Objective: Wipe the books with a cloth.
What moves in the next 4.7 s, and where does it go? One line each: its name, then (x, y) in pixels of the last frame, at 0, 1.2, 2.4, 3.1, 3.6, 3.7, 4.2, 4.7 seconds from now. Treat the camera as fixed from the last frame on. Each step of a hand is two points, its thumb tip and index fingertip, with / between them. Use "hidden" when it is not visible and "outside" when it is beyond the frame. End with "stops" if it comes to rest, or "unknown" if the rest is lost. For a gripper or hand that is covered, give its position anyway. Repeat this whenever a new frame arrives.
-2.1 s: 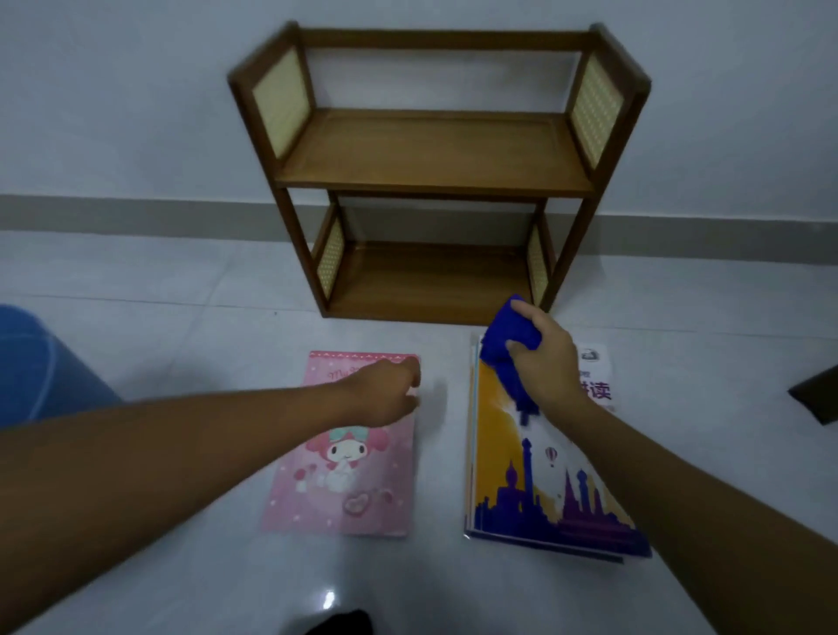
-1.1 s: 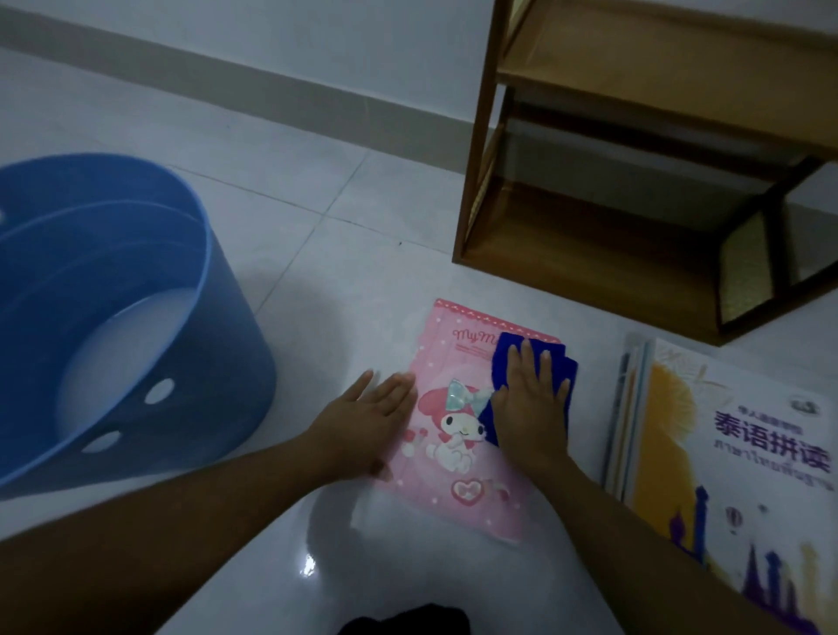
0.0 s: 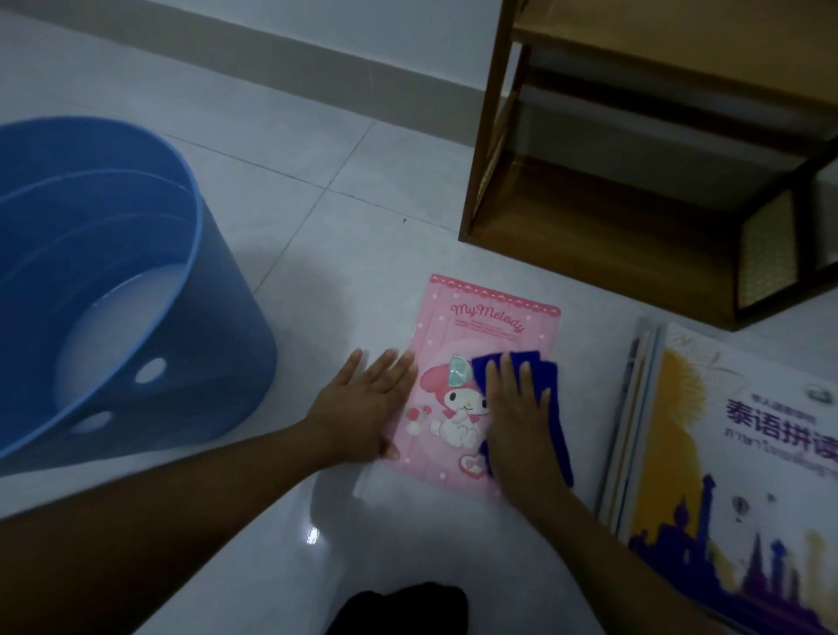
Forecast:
blue cloth: (526, 393) (483, 327) (538, 329) outside hidden hidden hidden hidden
pink My Melody notebook: (469, 389) (469, 402) (481, 378) (656, 236) hidden outside hidden hidden
left hand: (408, 443)/(417, 352) (396, 453)/(415, 357) (479, 383)/(472, 341) (486, 122)/(433, 111) unknown
right hand: (476, 440)/(484, 365) (476, 335)/(457, 288) (552, 257)/(538, 260) outside unknown

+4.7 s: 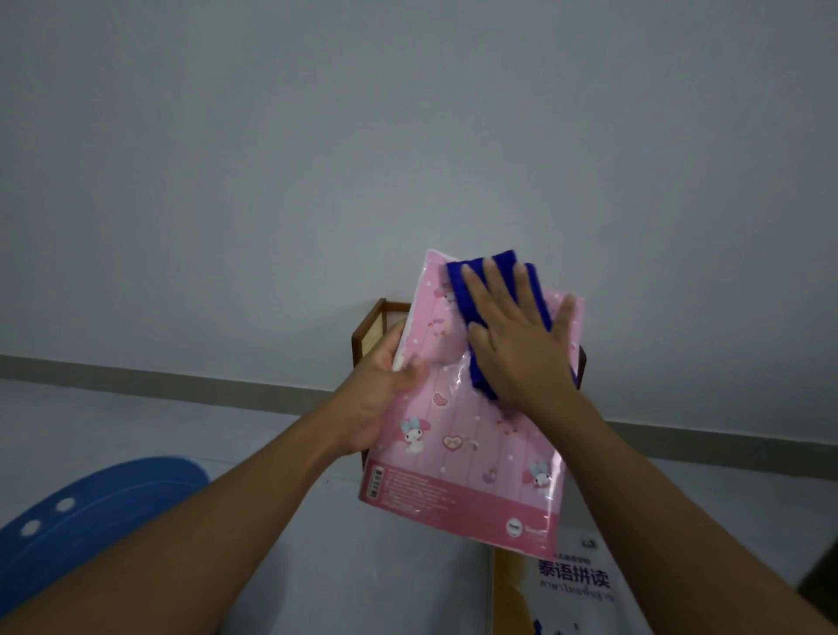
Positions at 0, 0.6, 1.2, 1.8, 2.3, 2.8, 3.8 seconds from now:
blue cloth: (495, 301) (431, 333) (534, 331) (486, 307) (497, 317) (505, 347) (555, 413)
pink My Melody notebook: (471, 399) (445, 387) (457, 397) (471, 400) (452, 382) (442, 360) (438, 406)
left hand: (429, 354)/(432, 312) (404, 335)/(414, 302) (406, 351)/(421, 338) (418, 330)/(431, 305) (392, 319)/(407, 310) (385, 311)/(393, 291) (398, 342)/(409, 339)
right hand: (484, 317)/(478, 261) (438, 363)/(409, 335) (546, 320)/(539, 274) (460, 339)/(435, 277) (466, 368)/(444, 301) (499, 386)/(484, 329) (582, 387)/(585, 340)

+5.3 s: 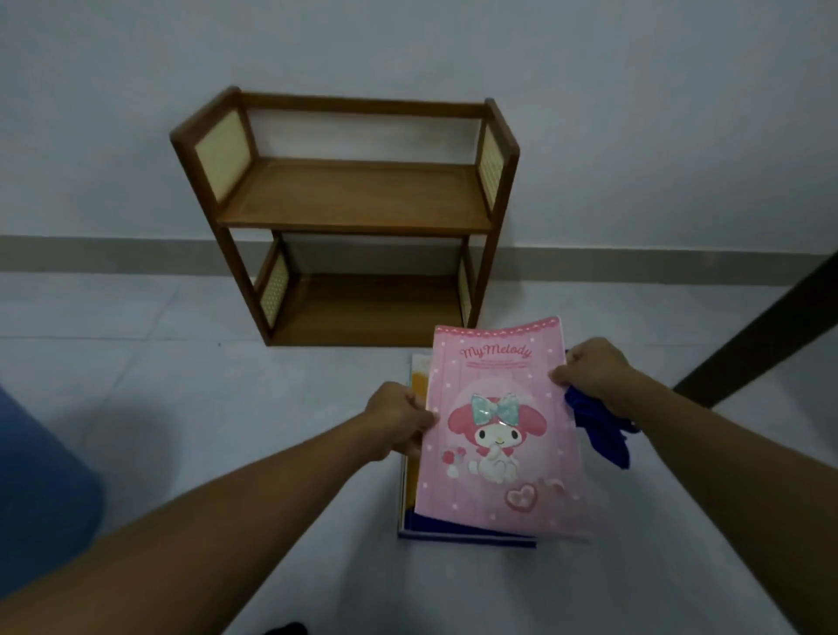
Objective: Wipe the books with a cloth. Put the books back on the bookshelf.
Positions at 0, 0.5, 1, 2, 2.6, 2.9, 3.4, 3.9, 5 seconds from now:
blue cloth: (598, 422) (560, 440) (551, 442) (332, 436) (318, 435) stops
pink My Melody notebook: (498, 432) (478, 443) (477, 442) (469, 441) (469, 441) (469, 441) (474, 442) (478, 412) (449, 382)
stack of textbooks: (416, 465) (416, 465) (416, 465) (416, 465) (416, 465) (416, 465) (420, 415) (438, 421) (463, 278)
left hand: (436, 416)/(428, 419) (423, 431)/(410, 431) (423, 434)/(407, 440) (243, 392)/(247, 393) (363, 406)/(358, 400) (410, 419)/(410, 413) (442, 412)/(427, 412) (449, 381)/(430, 360) (412, 364)/(405, 340)
right hand: (555, 378)/(562, 384) (528, 389)/(529, 396) (524, 386)/(528, 392) (315, 407)/(325, 361) (476, 364)/(474, 353) (498, 405)/(519, 375) (499, 407)/(523, 375) (516, 383)/(519, 379) (476, 360)/(472, 334)

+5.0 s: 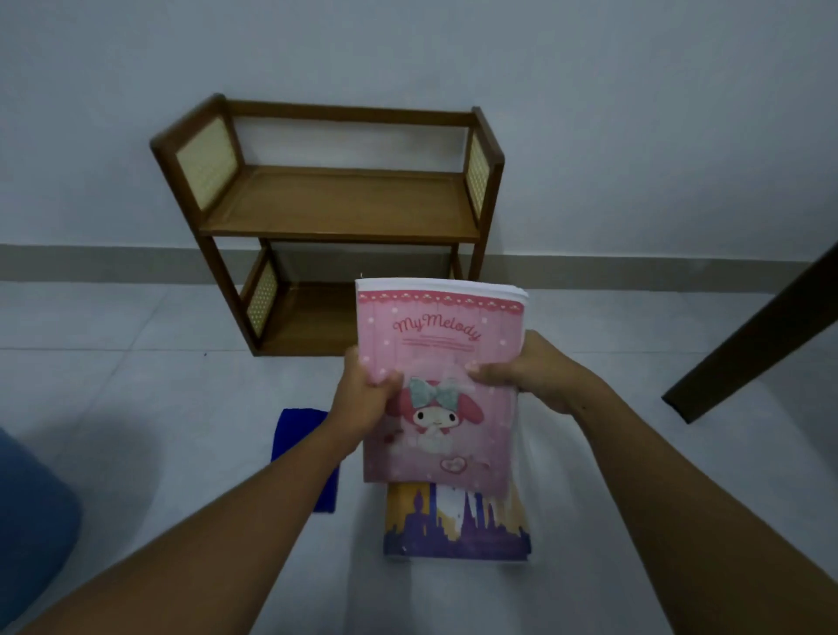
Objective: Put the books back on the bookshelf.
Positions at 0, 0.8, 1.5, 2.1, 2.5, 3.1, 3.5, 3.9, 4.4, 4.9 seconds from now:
pink My Melody notebook: (436, 390) (362, 181) (349, 169) (344, 168) (343, 173) (349, 179) stops
stack of textbooks: (443, 285) (356, 228) (342, 197) (337, 201) (329, 210) (345, 216) stops
Thai textbooks in clear plastic sleeves: (457, 517) (457, 517) (457, 517) (457, 517) (457, 517) (457, 517) (455, 451) (462, 451) (450, 418) (455, 386)
left hand: (398, 372)/(391, 347) (259, 195)/(245, 215) (263, 183)/(266, 189) (269, 188)/(262, 195) (255, 210)/(251, 208) (363, 379)/(370, 373) (405, 431)/(392, 429) (419, 436)/(410, 437) (402, 405)/(391, 385) (415, 388)/(402, 350)
right hand: (462, 368)/(459, 341) (395, 171)/(425, 162) (361, 172)/(399, 185) (359, 159)/(384, 178) (395, 153)/(386, 155) (494, 351)/(521, 346) (497, 422)/(540, 418) (485, 419)/(492, 433) (491, 399)/(491, 385) (496, 428)/(477, 383)

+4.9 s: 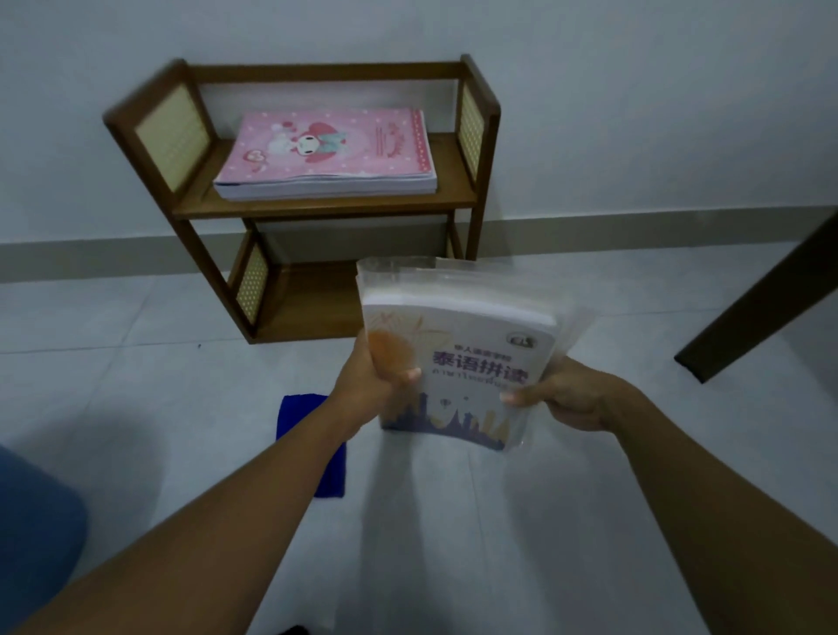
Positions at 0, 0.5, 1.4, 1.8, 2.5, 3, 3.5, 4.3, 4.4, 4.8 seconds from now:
blue cloth: (308, 432) (308, 432) (308, 432) (308, 432) (308, 432) (308, 432) (307, 446) outside outside outside
Thai textbooks in clear plastic sleeves: (458, 367) (423, 380) (291, 238) (296, 235) (283, 245) (104, 371) stops
left hand: (417, 369)/(401, 330) (403, 358)/(381, 348) (289, 304)/(288, 310) (291, 302)/(292, 302) (285, 338)/(276, 335) (282, 411)/(270, 415) (292, 400)/(288, 403) outside outside outside
right hand: (505, 405)/(482, 359) (469, 369)/(465, 353) (357, 298)/(371, 289) (358, 292)/(375, 287) (360, 311)/(366, 318) (341, 389)/(357, 383) (316, 403)/(325, 407) outside outside outside

